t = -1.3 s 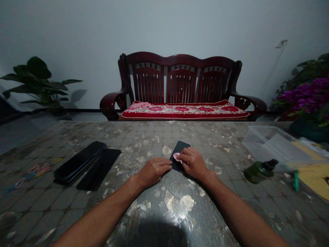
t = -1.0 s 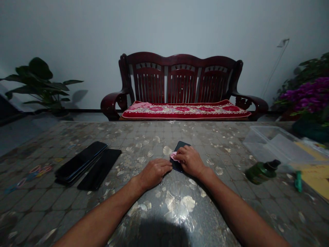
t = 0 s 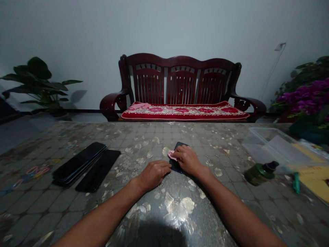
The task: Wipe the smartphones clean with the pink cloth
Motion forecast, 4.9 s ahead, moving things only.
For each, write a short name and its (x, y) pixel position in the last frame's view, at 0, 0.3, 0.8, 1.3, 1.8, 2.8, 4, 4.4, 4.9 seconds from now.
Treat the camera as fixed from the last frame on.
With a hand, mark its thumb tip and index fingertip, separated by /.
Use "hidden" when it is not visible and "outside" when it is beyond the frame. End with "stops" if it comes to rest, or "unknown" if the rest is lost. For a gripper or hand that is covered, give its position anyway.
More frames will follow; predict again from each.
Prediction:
purple smartphone: (178, 157) (178, 157) (178, 157) (178, 157) (178, 157) (181, 159) (174, 156) (170, 155) (165, 157)
pink cloth: (172, 155) (181, 146) (182, 147) (178, 152) (174, 156) (189, 144) (186, 148) (185, 150) (186, 140)
left hand: (166, 169)/(171, 173) (166, 169)/(171, 173) (168, 170)/(174, 171) (168, 171)/(175, 169) (167, 171)/(175, 170) (179, 174)/(177, 160) (172, 163)/(175, 149) (169, 161)/(173, 146) (162, 143)/(177, 150)
right hand: (173, 156)/(171, 157) (183, 148)/(180, 147) (184, 149)/(180, 147) (180, 154)/(176, 153) (175, 158)/(172, 157) (192, 146)/(189, 146) (186, 147)/(184, 148) (183, 148)/(181, 146) (189, 141)/(185, 137)

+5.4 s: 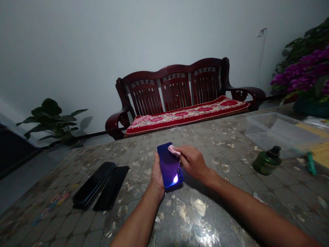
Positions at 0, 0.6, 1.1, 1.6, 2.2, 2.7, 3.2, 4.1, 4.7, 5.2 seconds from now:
purple smartphone: (170, 165) (165, 162) (163, 163) (159, 162) (159, 162) (160, 161) (159, 158) (177, 168) (183, 191) (171, 176)
pink cloth: (174, 151) (166, 172) (166, 175) (169, 173) (172, 169) (171, 167) (180, 175) hidden (195, 152) (170, 163)
left hand: (158, 149)/(177, 148) (152, 151)/(167, 146) (156, 152)/(165, 144) (151, 153)/(157, 144) (152, 152)/(158, 143) (153, 152)/(159, 144) (152, 150)/(156, 140) (163, 152)/(179, 149) (182, 165)/(202, 170) (160, 155)/(176, 154)
right hand: (179, 153)/(171, 151) (169, 180)/(164, 173) (167, 183)/(164, 177) (172, 180)/(166, 172) (175, 176)/(170, 168) (176, 175)/(170, 167) (176, 168)/(177, 172) unknown

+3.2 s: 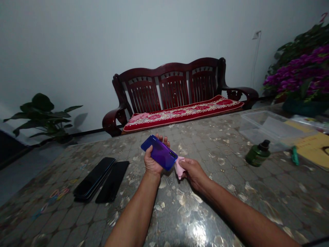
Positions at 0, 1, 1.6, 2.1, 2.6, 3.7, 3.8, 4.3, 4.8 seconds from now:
purple smartphone: (159, 152) (177, 161) (183, 181) (171, 168) (171, 168) (170, 165) (171, 165) (167, 164) (164, 162)
pink cloth: (179, 167) hidden (194, 146) (171, 156) (167, 163) (169, 168) (166, 162) (169, 164) (168, 169)
left hand: (154, 144)/(156, 135) (164, 146)/(178, 144) (181, 158)/(200, 162) (161, 149)/(176, 148) (156, 149)/(172, 143) (155, 146)/(169, 140) (156, 146)/(170, 141) (150, 146)/(165, 139) (147, 145)/(162, 138)

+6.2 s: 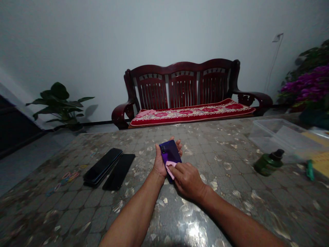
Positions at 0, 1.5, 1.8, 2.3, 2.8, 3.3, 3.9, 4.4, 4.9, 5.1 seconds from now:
purple smartphone: (172, 160) (169, 160) (171, 162) (170, 160) (175, 161) (178, 163) (182, 159) (177, 158) (172, 164) (169, 167)
pink cloth: (171, 168) (178, 163) (177, 166) (173, 174) (184, 158) (186, 159) (189, 152) (185, 157) (181, 159) (176, 161)
left hand: (157, 142)/(172, 138) (155, 142)/(168, 137) (164, 144)/(169, 139) (169, 145)/(169, 140) (171, 141)/(169, 140) (175, 146)/(172, 142) (177, 145)/(175, 140) (178, 153)/(174, 152) (170, 165)/(165, 166) (169, 168)/(165, 169)
right hand: (174, 173)/(169, 165) (182, 169)/(174, 162) (183, 172)/(173, 165) (176, 182)/(167, 173) (183, 162)/(182, 158) (184, 164)/(181, 154) (189, 158)/(184, 148) (187, 162)/(181, 152) (183, 166)/(178, 159) (178, 170)/(173, 161)

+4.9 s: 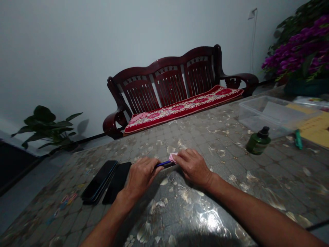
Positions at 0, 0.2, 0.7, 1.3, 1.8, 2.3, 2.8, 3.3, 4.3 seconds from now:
purple smartphone: (165, 164) (163, 167) (164, 171) (169, 168) (176, 163) (177, 154) (176, 158) (179, 162) (173, 157)
pink cloth: (173, 158) (168, 160) (170, 161) (179, 155) (178, 157) (194, 142) (187, 146) (185, 149) (181, 157)
left hand: (163, 166)/(159, 167) (162, 169)/(160, 170) (162, 173)/(159, 176) (163, 173)/(160, 174) (176, 165)/(175, 163) (172, 159)/(172, 158) (173, 162)/(171, 164) (184, 165)/(184, 153) (178, 161)/(178, 145)
right hand: (176, 164)/(171, 158) (171, 169)/(166, 161) (173, 168)/(169, 161) (184, 157)/(177, 155) (183, 156)/(177, 155) (193, 145)/(188, 139) (186, 149)/(181, 145) (185, 152)/(179, 149) (186, 160)/(176, 153)

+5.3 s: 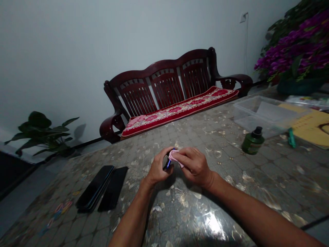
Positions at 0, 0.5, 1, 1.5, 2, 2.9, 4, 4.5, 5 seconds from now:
left hand: (174, 166)/(175, 149) (172, 164)/(172, 147) (171, 165)/(175, 148) (171, 169)/(177, 151) (169, 171)/(179, 152) (170, 170)/(177, 152) (170, 168)/(176, 150) stops
right hand: (181, 162)/(169, 156) (184, 159)/(175, 152) (181, 160)/(174, 156) (181, 157)/(175, 157) (180, 156)/(176, 158) (180, 158)/(175, 159) (179, 160)/(173, 156) (179, 160)/(172, 156) (177, 163)/(171, 160)

